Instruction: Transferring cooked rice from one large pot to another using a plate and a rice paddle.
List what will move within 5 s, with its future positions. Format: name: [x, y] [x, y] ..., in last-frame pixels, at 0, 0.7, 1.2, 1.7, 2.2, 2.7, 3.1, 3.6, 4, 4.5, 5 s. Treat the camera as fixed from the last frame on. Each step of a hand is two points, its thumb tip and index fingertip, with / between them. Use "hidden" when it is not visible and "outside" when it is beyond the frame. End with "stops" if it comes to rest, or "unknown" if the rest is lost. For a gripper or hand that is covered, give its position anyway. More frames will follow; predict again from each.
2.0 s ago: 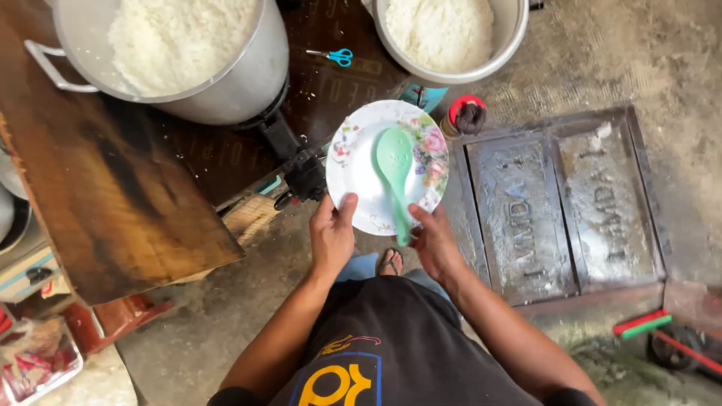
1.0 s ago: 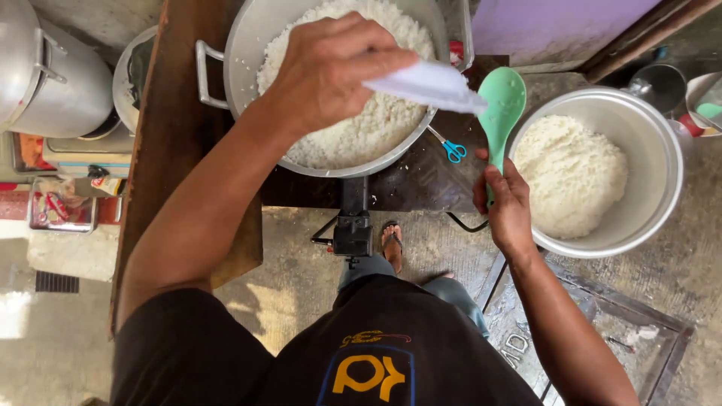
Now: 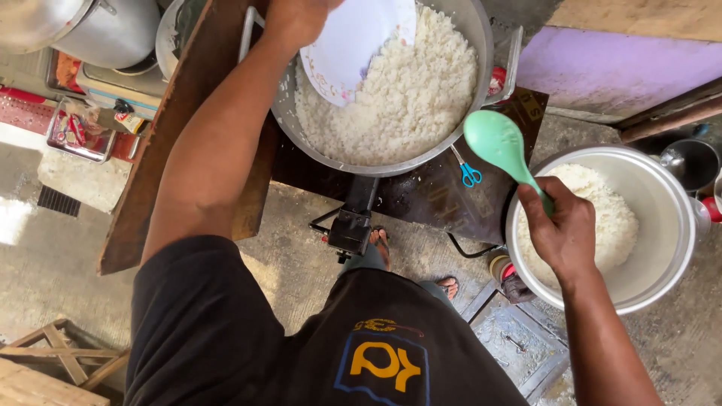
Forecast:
white floral plate: hidden [361, 78] [355, 71] [355, 48] [357, 34] [362, 38] [375, 31] [592, 91] [650, 192] [627, 199] [628, 244]
mint green rice paddle: [504, 152] [515, 132] [468, 90] [442, 51] [473, 29] [447, 19] [469, 15] outside [672, 251] [636, 295] [646, 304]
right hand: [524, 190]/[527, 198] [534, 174]/[538, 173] [469, 145]/[481, 105] [444, 114]/[455, 66] [459, 97]/[486, 46] [430, 95]/[457, 45] [446, 92]/[475, 40] [684, 189]/outside [653, 277]/[669, 256] [624, 319]/[630, 308] [632, 323]/[631, 313]

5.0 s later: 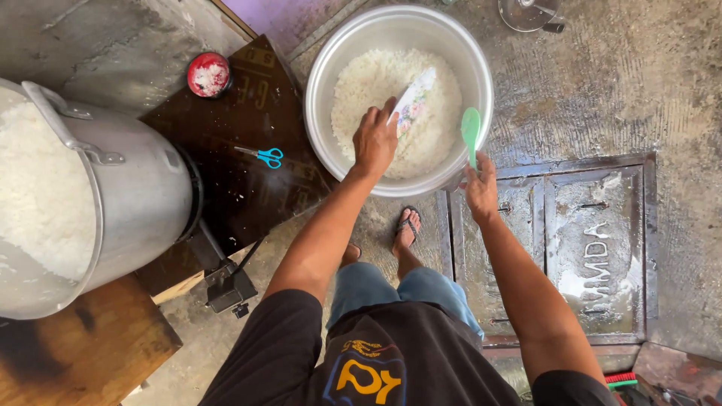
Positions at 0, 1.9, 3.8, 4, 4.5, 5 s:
white floral plate: [412, 101] [63, 157] outside outside [66, 191] [76, 195]
mint green rice paddle: [470, 135] [170, 176] [140, 189] [140, 191] [139, 187] [116, 176]
left hand: [398, 117]/[395, 103] outside outside outside outside [13, 193]/[42, 204]
right hand: [470, 163]/[471, 152] [197, 212]/[193, 204] [174, 217]/[176, 209] [177, 219]/[175, 213] [176, 218]/[177, 218] [160, 221]/[157, 208]

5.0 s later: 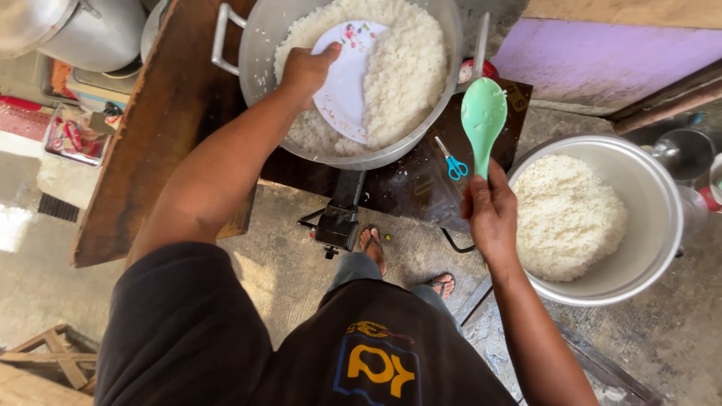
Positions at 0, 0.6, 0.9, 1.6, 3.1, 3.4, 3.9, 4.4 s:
white floral plate: [361, 81] [331, 32] [321, 32] [315, 9] [313, 28] [308, 22] [319, 21] [372, 25]
mint green rice paddle: [483, 122] [406, 6] [377, 6] [384, 91] outside [420, 27] [420, 82] [527, 82]
left hand: [338, 45]/[330, 63] [274, 24]/[289, 40] [267, 36]/[286, 45] [260, 26]/[288, 33] [254, 27]/[273, 36] [248, 28]/[268, 37] [258, 27]/[276, 32] [311, 21]/[323, 31]
right hand: [477, 176]/[470, 161] [423, 88]/[427, 27] [395, 83]/[396, 20] [401, 148]/[403, 99] [453, 26]/outside [470, 67]/[449, 42] [455, 116]/[449, 92] [541, 147]/[541, 120]

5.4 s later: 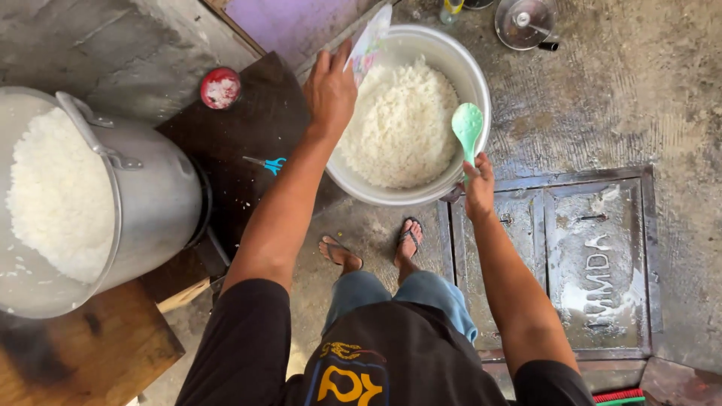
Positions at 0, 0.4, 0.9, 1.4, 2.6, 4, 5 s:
white floral plate: [368, 45] [398, 129] [431, 104] [360, 82] [421, 120] [21, 199] [36, 205]
mint green rice paddle: [467, 132] [474, 134] [487, 132] [485, 133] [484, 133] [494, 131] [489, 139]
left hand: [350, 59]/[348, 41] [384, 123]/[383, 117] [419, 96]/[415, 91] [346, 81]/[344, 74] [399, 139]/[408, 117] outside outside/[3, 216]
right hand: [465, 160]/[468, 164] [472, 162]/[471, 162] [480, 160]/[478, 163] [478, 165]/[480, 165] [477, 161]/[482, 158] [478, 176]/[492, 155] [473, 182]/[485, 160]

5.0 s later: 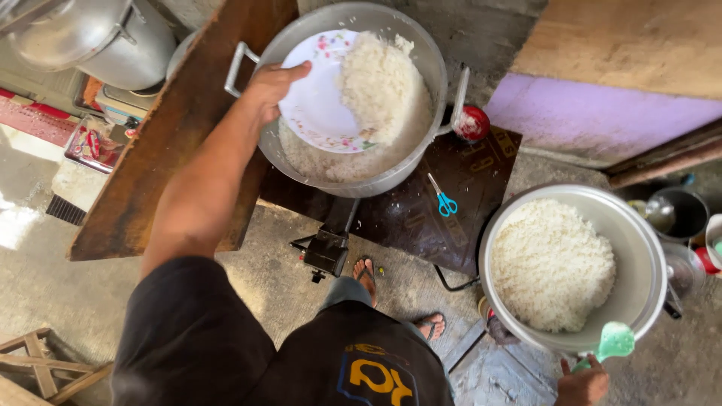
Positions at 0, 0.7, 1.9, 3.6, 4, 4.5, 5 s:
white floral plate: [336, 90] [334, 70] [570, 181] [295, 71] [296, 90] [307, 117] [312, 129]
mint green rice paddle: [611, 344] [612, 339] [597, 343] [609, 346] [603, 342] stops
left hand: [313, 67]/[308, 74] [297, 68]/[304, 77] [554, 162]/[534, 156] [299, 43]/[277, 29] [295, 54]/[281, 59] [301, 77]/[287, 88] [309, 96]/[271, 97]
right hand: [563, 358]/[592, 354] [563, 355]/[590, 350] [576, 352]/[577, 355] [586, 363]/[593, 358] [586, 360]/[584, 352] [580, 359]/[583, 355] [580, 358]/[582, 353]

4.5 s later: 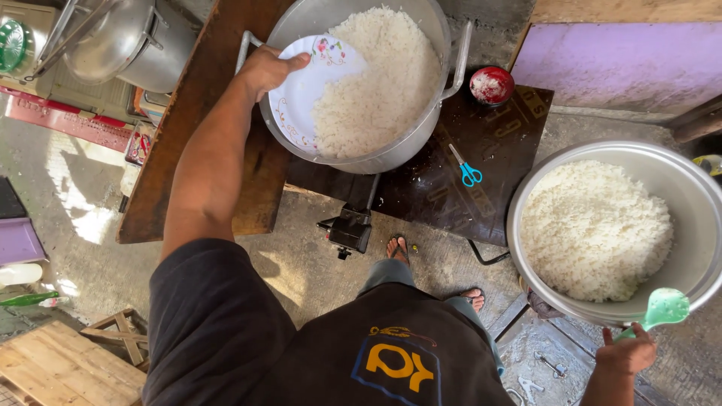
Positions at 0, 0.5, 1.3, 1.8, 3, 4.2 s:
white floral plate: [322, 96] [329, 107] [312, 56] [296, 51] outside [322, 53]
mint green rice paddle: [661, 310] [661, 310] [660, 308] [660, 303] [661, 304] [645, 303]
left hand: [311, 55]/[300, 69] [323, 74]/[288, 80] [275, 44]/[278, 60] [250, 58]/[266, 67] [704, 145]/[715, 122] [300, 24]/[297, 23]
right hand: [636, 329]/[639, 325] [636, 327]/[638, 323] [607, 326]/[636, 321] [609, 333]/[636, 310] [629, 317]/[635, 327] [625, 320]/[624, 315]

